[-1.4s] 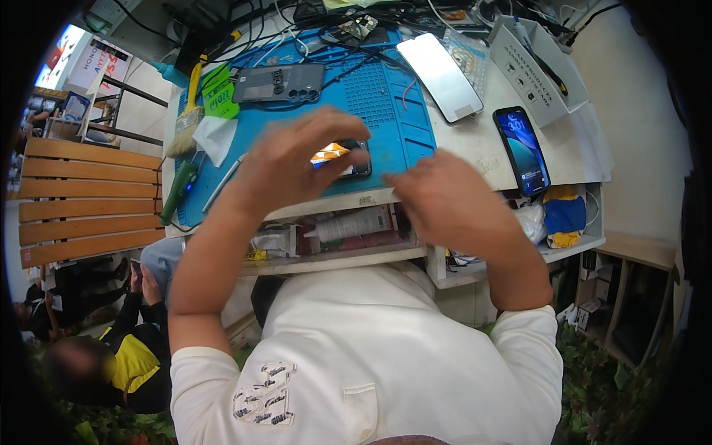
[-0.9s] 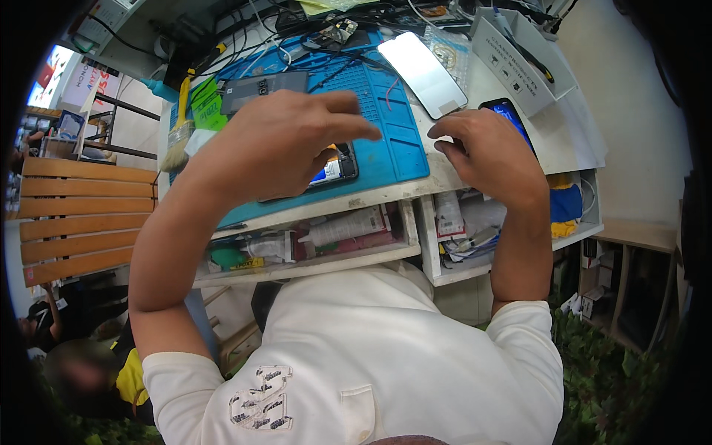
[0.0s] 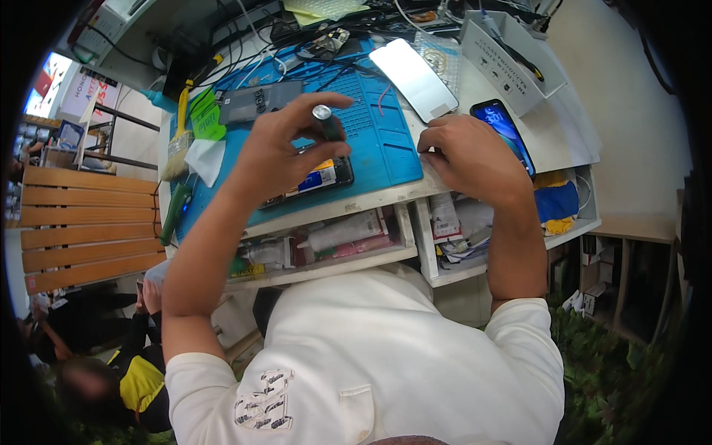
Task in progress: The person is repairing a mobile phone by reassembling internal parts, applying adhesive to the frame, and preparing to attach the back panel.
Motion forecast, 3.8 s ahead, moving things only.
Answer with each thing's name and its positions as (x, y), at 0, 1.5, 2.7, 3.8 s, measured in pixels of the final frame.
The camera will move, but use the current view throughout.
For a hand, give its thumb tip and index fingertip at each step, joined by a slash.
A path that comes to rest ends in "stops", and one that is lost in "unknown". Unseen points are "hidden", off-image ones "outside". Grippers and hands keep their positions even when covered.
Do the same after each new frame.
green and black precision screwdriver: (330, 128) (228, 166) (199, 164) (181, 173)
left hand: (345, 147)/(351, 93) (237, 157)/(212, 141) (194, 149)/(173, 140) (171, 162)/(154, 154)
right hand: (436, 157)/(432, 154) (369, 190)/(368, 183) (325, 122)/(322, 113) (292, 194)/(287, 186)

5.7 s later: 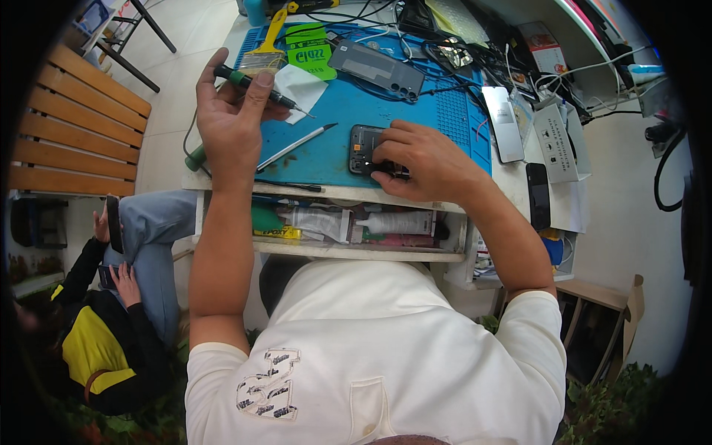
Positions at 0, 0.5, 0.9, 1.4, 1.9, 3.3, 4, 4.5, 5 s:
right hand: (382, 176)/(383, 163) (377, 169)/(381, 157) (370, 173)/(374, 162) (371, 176)/(374, 163) (378, 171)/(372, 160) (392, 172)/(392, 159) (373, 174)/(377, 159) (371, 182)/(369, 162) (348, 224)/(362, 171)

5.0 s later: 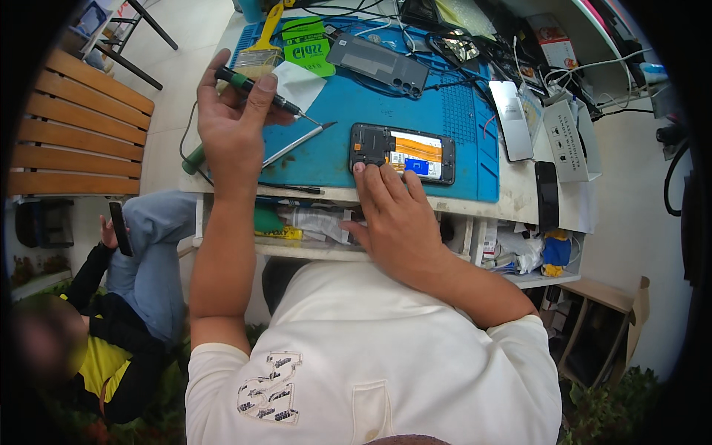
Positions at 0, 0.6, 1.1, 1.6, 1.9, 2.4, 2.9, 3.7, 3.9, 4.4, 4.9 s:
green and black precision screwdriver: (266, 95) (307, 120) (309, 125) (311, 126) (311, 125) (311, 126) (312, 126) (318, 133) (338, 156) (340, 154) (339, 139)
left hand: (274, 77)/(234, 55) (326, 112)/(282, 67) (329, 118)/(292, 78) (332, 119)/(294, 80) (330, 117)/(293, 81) (331, 118)/(292, 81) (332, 119)/(293, 81) (338, 140)/(307, 94) (353, 163)/(358, 129) (348, 167)/(347, 141) (354, 154)/(375, 131)
right hand: (349, 225)/(363, 171) (361, 233)/(366, 179) (364, 232)/(364, 181) (364, 239)/(363, 185) (367, 239)/(369, 192) (381, 211)/(386, 170) (378, 216)/(388, 170) (378, 217)/(387, 172) (394, 224)/(403, 179) (437, 237)/(445, 202) (407, 260)/(413, 233)

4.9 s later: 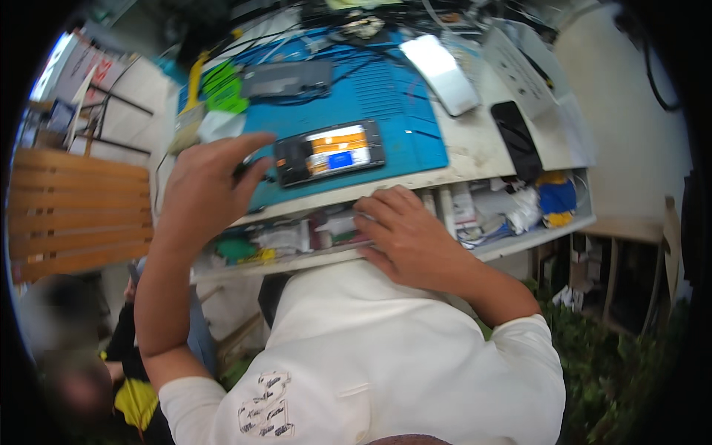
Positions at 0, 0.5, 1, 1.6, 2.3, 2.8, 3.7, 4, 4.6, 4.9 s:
green and black precision screwdriver: (250, 165) (255, 166) (363, 100) (333, 79) (377, 90) (262, 113) (266, 113) (266, 114) (265, 115) (260, 114)
left hand: (268, 172)/(279, 146) (266, 171)/(280, 143) (383, 130)/(357, 53) (360, 94)/(323, 33) (395, 108)/(363, 46) (276, 107)/(240, 88) (280, 110)/(246, 87) (279, 110)/(245, 87) (277, 109)/(241, 88) (276, 112)/(236, 85)
right hand: (367, 253)/(365, 225) (430, 200)/(435, 182) (449, 181)/(449, 168) (449, 188)/(450, 172) (448, 190)/(448, 173) (451, 188)/(449, 170) (452, 185)/(450, 169) unknown

